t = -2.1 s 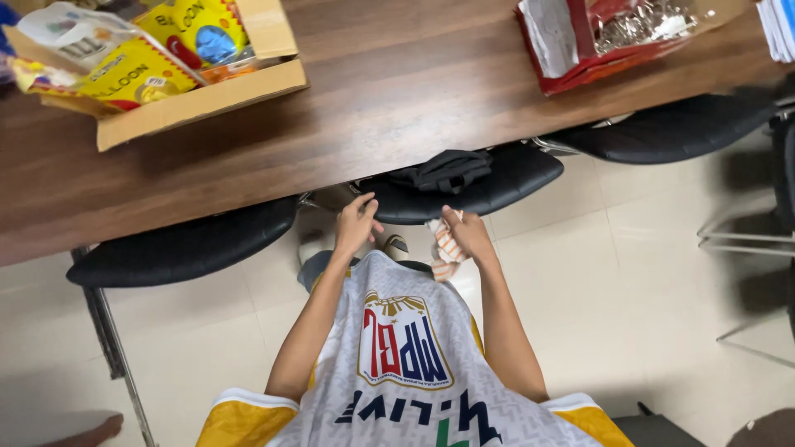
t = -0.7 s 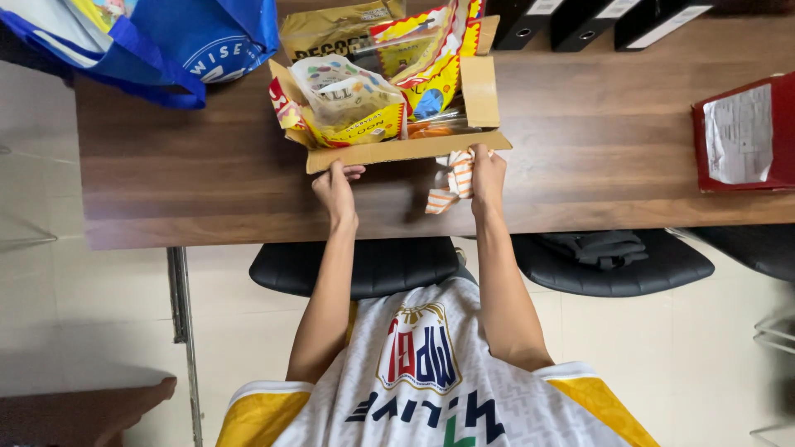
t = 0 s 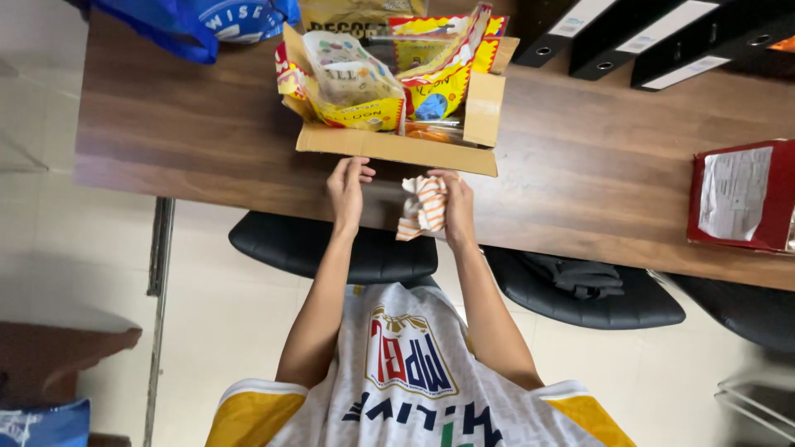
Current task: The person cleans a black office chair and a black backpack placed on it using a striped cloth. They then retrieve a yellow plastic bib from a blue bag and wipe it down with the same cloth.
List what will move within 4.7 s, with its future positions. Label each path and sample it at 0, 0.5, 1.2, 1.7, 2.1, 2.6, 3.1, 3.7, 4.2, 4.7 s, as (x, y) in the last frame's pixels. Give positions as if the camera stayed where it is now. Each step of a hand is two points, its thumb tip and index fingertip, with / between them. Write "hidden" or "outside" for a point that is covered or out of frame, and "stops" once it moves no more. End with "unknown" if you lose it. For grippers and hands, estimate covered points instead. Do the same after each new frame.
white cloth with orange stripes: (424, 205) (311, 192) (243, 145) (190, 8) outside outside outside (263, 188) (237, 212) (233, 217)
yellow plastic bib with cartoon pictures: outside outside outside outside outside outside outside (230, 88) (233, 155) (243, 156)
left hand: (353, 159)/(366, 162) (299, 172)/(317, 180) (231, 126)/(241, 129) outside outside outside outside (86, 107)/(36, 76) (154, 153)/(145, 138) (182, 160)/(176, 148)
right hand: (451, 175)/(433, 177) (310, 172)/(313, 160) (245, 146)/(250, 129) outside outside outside outside (276, 137)/(292, 127) (242, 163)/(255, 165) (246, 169)/(251, 188)

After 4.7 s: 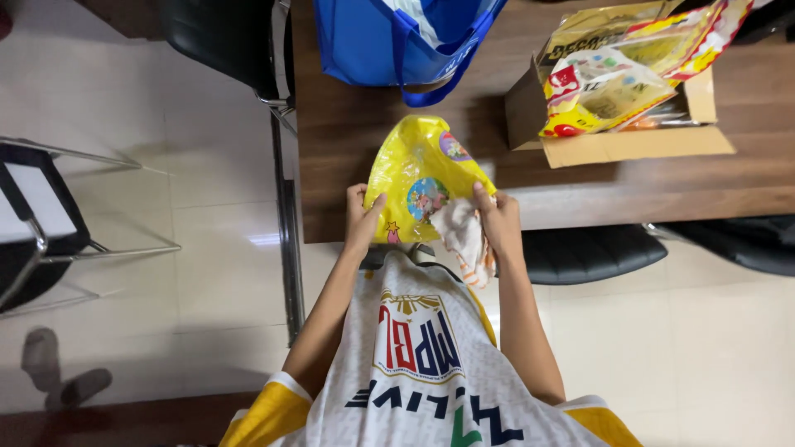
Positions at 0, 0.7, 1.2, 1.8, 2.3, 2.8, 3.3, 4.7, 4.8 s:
white cloth with orange stripes: (465, 238) (417, 230) (429, 198) (430, 185) (419, 200) (416, 188) (418, 181) (423, 198) (418, 201)
yellow plastic bib with cartoon pictures: (422, 183) (371, 177) (373, 182) (381, 178) (373, 185) (348, 173) (368, 159) (363, 187) (361, 191)
left hand: (381, 196)/(370, 186) (322, 183)/(335, 175) (314, 194)/(335, 188) (336, 201)/(336, 208) (327, 193)/(334, 191) (305, 183)/(307, 173) (300, 184)/(267, 169) (253, 180)/(314, 178) (277, 178)/(329, 180)
right hand: (478, 187)/(475, 206) (415, 185)/(431, 164) (423, 155)/(422, 136) (426, 142)/(413, 121) (411, 158)/(421, 144) (403, 139)/(412, 132) (413, 133)/(415, 126) (413, 162)/(403, 152) (408, 167)/(398, 156)

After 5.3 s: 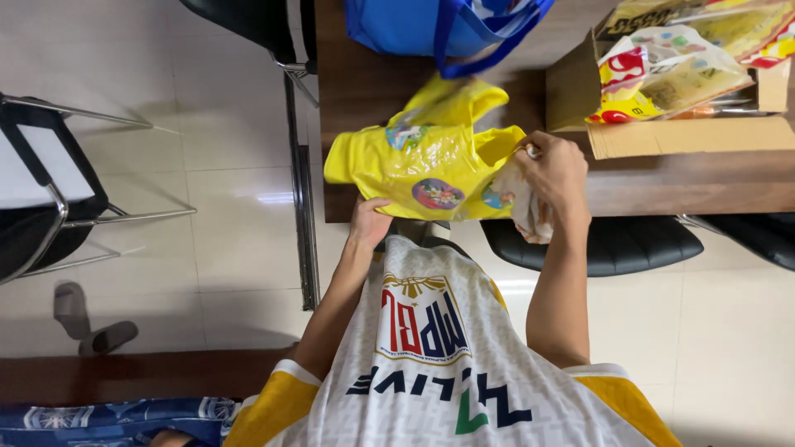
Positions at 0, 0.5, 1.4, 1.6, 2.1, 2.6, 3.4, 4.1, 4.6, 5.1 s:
white cloth with orange stripes: (525, 201) (533, 211) (552, 227) (551, 218) (544, 224) (556, 200) (542, 145) (493, 173) (492, 185) (591, 168)
yellow plastic bib with cartoon pictures: (425, 161) (461, 163) (495, 198) (495, 201) (482, 199) (474, 197) (468, 167) (445, 190) (513, 200) (513, 200)
left hand: (389, 201)/(388, 173) (387, 180)/(354, 154) (476, 174)/(479, 146) (466, 169)/(463, 131) (449, 160)/(447, 129) (439, 168)/(428, 151) (430, 123)/(445, 77) (422, 182)/(408, 147) (477, 214)/(480, 185) (504, 221)/(512, 186)
right hand: (519, 153)/(523, 144) (529, 173)/(539, 150) (561, 183)/(584, 163) (558, 176)/(590, 156) (571, 174)/(582, 155) (600, 157)/(608, 149) (562, 113)/(594, 95) (479, 205)/(486, 179) (490, 217)/(490, 200) (584, 205)/(583, 188)

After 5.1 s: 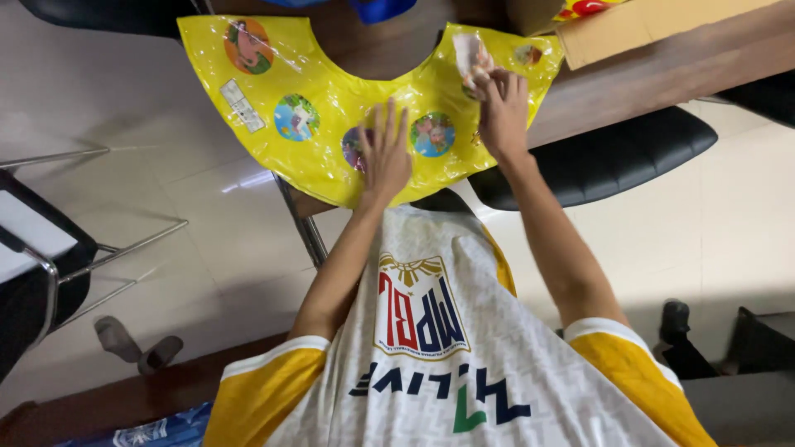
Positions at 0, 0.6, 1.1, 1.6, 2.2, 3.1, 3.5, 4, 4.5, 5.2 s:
white cloth with orange stripes: (473, 60) (492, 61) (501, 45) (435, 100) (428, 102) hidden hidden (378, 124) (399, 116) (228, 99)
open cardboard box of balloon packets: (634, 17) (634, 17) (634, 17) (634, 17) (634, 17) outside outside outside stops
yellow plastic bib with cartoon pictures: (373, 139) (373, 139) (373, 139) (373, 139) (373, 139) (373, 139) (373, 139) (326, 163) (325, 171) (370, 164)
left hand: (410, 155)/(400, 112) (445, 153)/(420, 104) (442, 155)/(418, 104) (438, 158)/(417, 108) (431, 149)/(422, 117) (509, 49)/(480, 7) (520, 52)/(493, 2) (328, 133)/(300, 100) (280, 158)/(269, 130) (243, 150)/(210, 126)
right hand: (482, 108)/(471, 88) (488, 99)/(497, 67) (501, 84)/(502, 50) (466, 131)/(450, 101) (449, 128)/(445, 102) (545, 28)/(531, 31) (555, 19)/(546, 18) (376, 150)/(377, 115) (377, 159)/(399, 115) (239, 122)/(233, 91)

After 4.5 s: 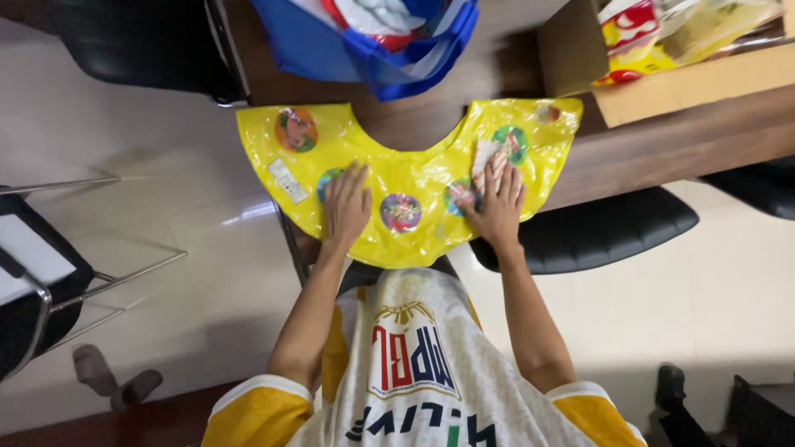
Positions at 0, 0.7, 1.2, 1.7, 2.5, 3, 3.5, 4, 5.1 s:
white cloth with orange stripes: (489, 165) (332, 134) (305, 155) (274, 152) (384, 209) (418, 187) (471, 172) (532, 157) (532, 226)
yellow plastic bib with cartoon pictures: (404, 207) (438, 204) stops
left hand: (369, 191)/(364, 165) (335, 180)/(310, 156) (326, 178)/(300, 154) (325, 185)/(289, 157) (332, 185)/(311, 161) (416, 227)/(392, 194) (488, 223)/(470, 187) (510, 224)/(486, 181) (489, 243)/(492, 230)
right hand: (461, 201)/(491, 164) (338, 155)/(338, 128) (330, 184)/(317, 159) (300, 168)/(286, 142) (390, 227)/(397, 201) (421, 205)/(432, 177) (485, 195)/(488, 168) (531, 180)/(544, 153) (547, 205)/(545, 205)

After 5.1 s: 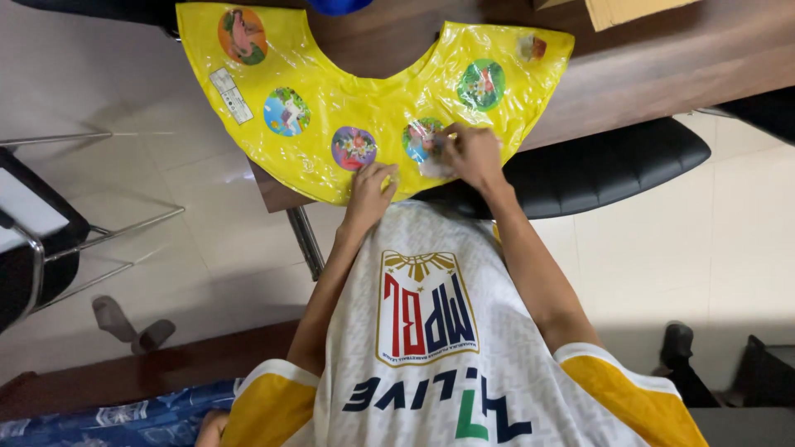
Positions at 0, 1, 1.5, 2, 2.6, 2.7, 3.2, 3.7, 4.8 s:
white cloth with orange stripes: (437, 160) (525, 132) (514, 150) (508, 164) (526, 167) (535, 154) (532, 147) (532, 144) (527, 150)
yellow plastic bib with cartoon pictures: (363, 140) (388, 145) (393, 144) (382, 147) (375, 147) (376, 146) (379, 145) stops
left hand: (394, 183)/(395, 167) (467, 199)/(461, 134) (455, 190)/(468, 139) (502, 103)/(502, 76) (540, 75)/(546, 69) (540, 81)/(545, 74) (537, 93)/(545, 82) stops
right hand: (448, 135)/(452, 136) (551, 113)/(583, 95) (540, 120)/(554, 108) (534, 136)/(535, 121) (546, 120)/(538, 128) (561, 108)/(551, 109) (560, 103)/(551, 99) (563, 100)/(553, 97) (555, 108)/(547, 99)

